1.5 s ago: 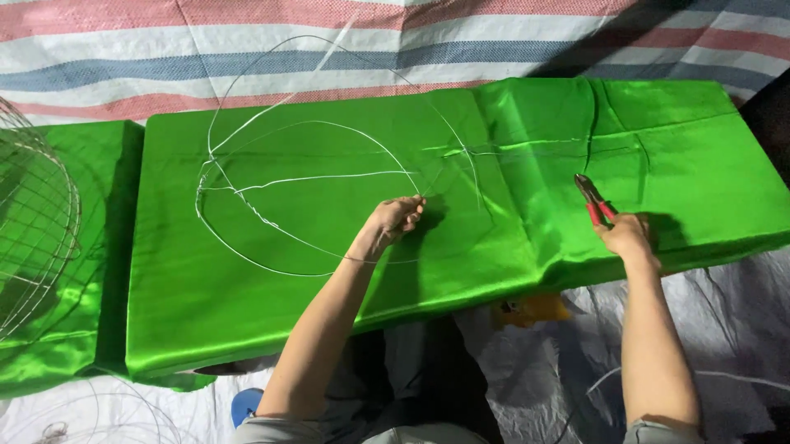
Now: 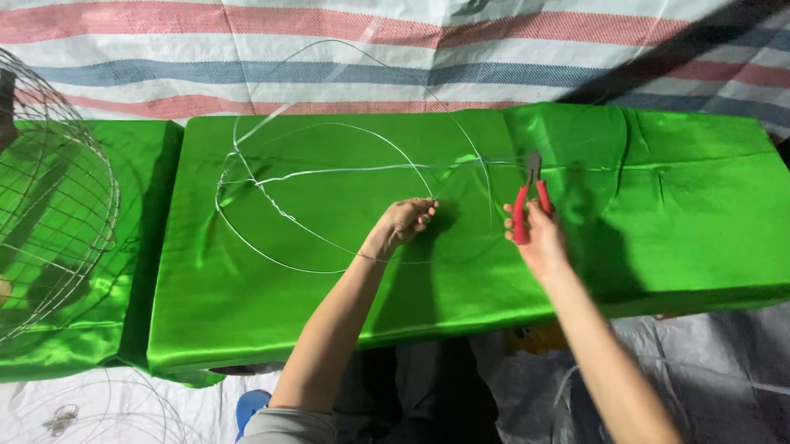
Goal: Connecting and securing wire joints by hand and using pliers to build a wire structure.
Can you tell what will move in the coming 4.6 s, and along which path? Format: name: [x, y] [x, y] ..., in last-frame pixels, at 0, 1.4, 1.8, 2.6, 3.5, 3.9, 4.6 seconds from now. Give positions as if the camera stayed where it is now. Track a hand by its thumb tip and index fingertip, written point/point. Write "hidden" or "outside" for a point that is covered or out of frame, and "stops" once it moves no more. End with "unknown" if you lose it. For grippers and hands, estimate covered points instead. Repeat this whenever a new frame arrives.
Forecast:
red-handled pliers: [532, 195] [497, 186] [483, 206] [473, 190] [402, 242] [396, 226] [397, 229]
looped wire frame: [352, 168] [338, 169] [316, 149] [305, 164] [303, 162] stops
left hand: [429, 200]/[434, 203] [416, 202]/[419, 205] [391, 201]/[395, 204] stops
right hand: [532, 203]/[527, 202] [495, 200]/[499, 202] [464, 220]/[471, 220] [455, 207]/[459, 205] [403, 255]/[401, 258] [408, 245]/[409, 246] [406, 232]/[411, 240]

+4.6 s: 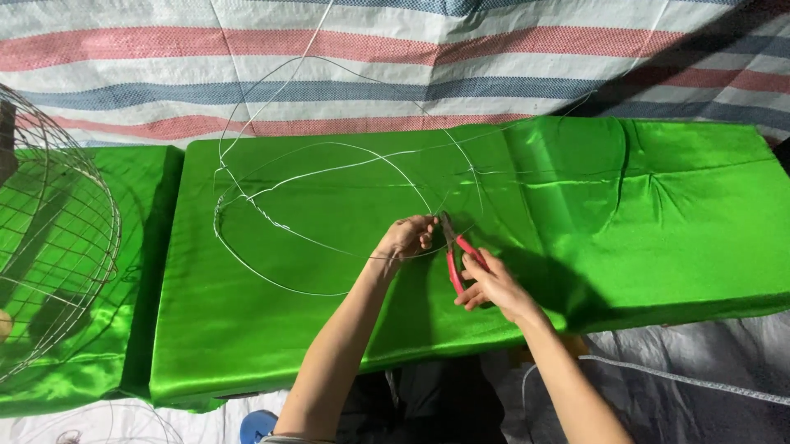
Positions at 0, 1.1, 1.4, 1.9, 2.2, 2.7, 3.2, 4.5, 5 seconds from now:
right hand: [463, 253]/[463, 259] [445, 268]/[453, 266] [440, 268]/[450, 265] [443, 270]/[452, 269] [440, 262]/[446, 262] [447, 254]/[450, 246] [454, 253]/[443, 255] [469, 246]/[444, 256] [463, 251]/[445, 255]

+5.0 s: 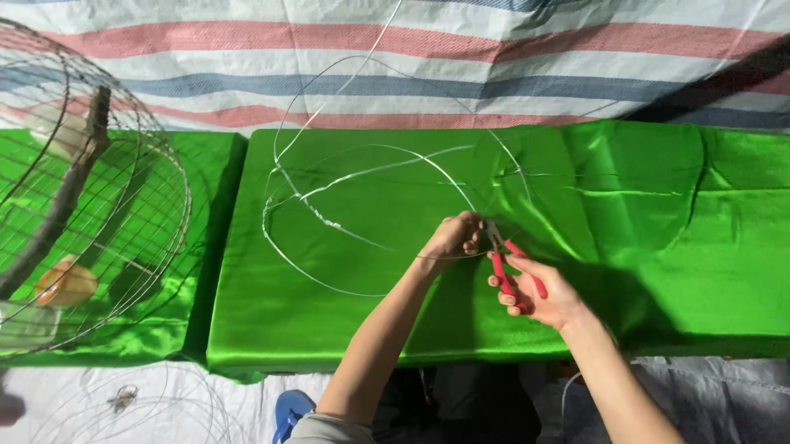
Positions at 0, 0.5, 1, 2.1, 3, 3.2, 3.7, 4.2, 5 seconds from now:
red-handled pliers: [507, 260] [508, 262] [510, 260] [513, 259] [530, 263] [548, 280] [550, 248] [543, 228] [546, 233]
left hand: [477, 216]/[482, 227] [478, 217]/[484, 225] [476, 215]/[481, 222] [476, 218]/[486, 225] [481, 214]/[488, 223] [480, 216]/[490, 224] [483, 218]/[488, 226] [487, 219]/[492, 224] [491, 223]/[495, 230]
right hand: [512, 257]/[491, 259] [504, 264]/[496, 267] [503, 265]/[499, 269] [507, 265]/[507, 259] [522, 255]/[516, 256] [547, 283]/[538, 280] [558, 261]/[550, 242] [534, 226]/[541, 223] [534, 228]/[550, 222]

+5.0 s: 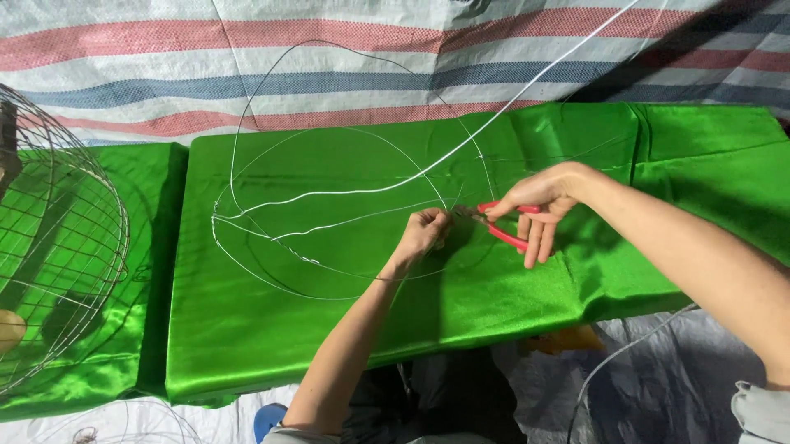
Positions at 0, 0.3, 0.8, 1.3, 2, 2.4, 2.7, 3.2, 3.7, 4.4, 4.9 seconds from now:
right hand: [484, 220]/[501, 211] [485, 221]/[499, 215] [476, 221]/[494, 220] [466, 216]/[481, 223] [467, 224]/[485, 228] [474, 229]/[491, 227] [471, 229]/[489, 230] [473, 216]/[490, 223] [471, 219]/[490, 224] [472, 222]/[490, 222] [466, 214]/[485, 225]

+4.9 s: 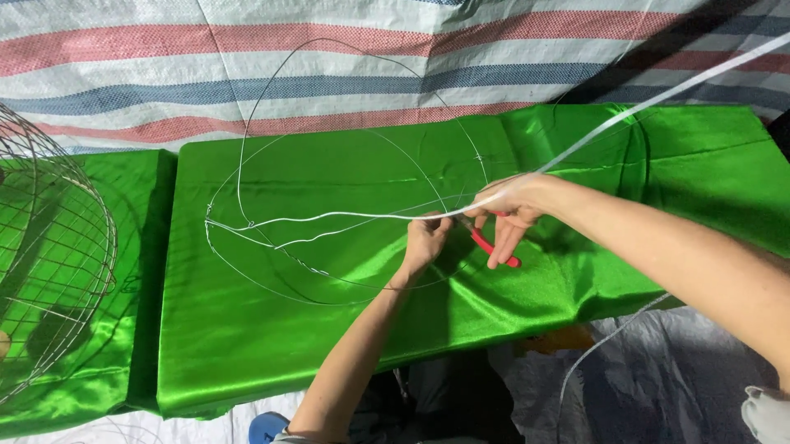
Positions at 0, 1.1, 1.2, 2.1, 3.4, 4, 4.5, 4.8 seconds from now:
red-handled pliers: [484, 229] [479, 238] [479, 238] [477, 246] [491, 232] [491, 239] [485, 239] [480, 242]
looped wire frame: [347, 185] [341, 193] [341, 194] [350, 208] [346, 205] stops
left hand: [453, 221]/[456, 228] [447, 210]/[455, 222] [442, 211]/[451, 224] [438, 213]/[447, 226] [443, 219]/[450, 228] [447, 221]/[452, 230] stops
right hand: [461, 217]/[479, 227] [458, 227]/[481, 240] [458, 228]/[481, 242] [473, 248]/[480, 266] [471, 218]/[487, 233] [470, 221]/[486, 235] [464, 217]/[483, 238] [466, 219]/[478, 241]

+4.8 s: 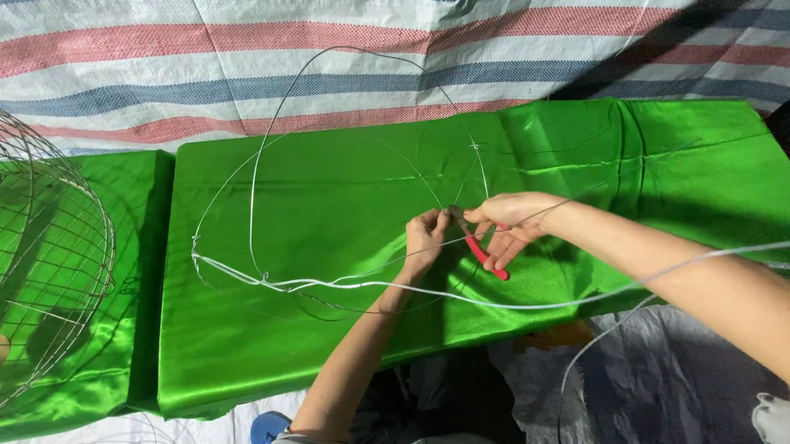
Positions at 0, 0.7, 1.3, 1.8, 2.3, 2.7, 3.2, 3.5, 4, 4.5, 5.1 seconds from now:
left hand: [448, 213]/[454, 225] [442, 207]/[447, 229] [438, 208]/[446, 227] [435, 204]/[441, 221] [430, 207]/[443, 222] stops
right hand: [465, 216]/[477, 238] [465, 224]/[474, 247] [474, 242]/[475, 256] [475, 248]/[472, 259] [486, 238]/[489, 244] [478, 226]/[489, 234] [472, 217]/[479, 232] [479, 222]/[484, 235] [477, 222]/[482, 235] [471, 226]/[475, 237] [471, 239]/[472, 252]

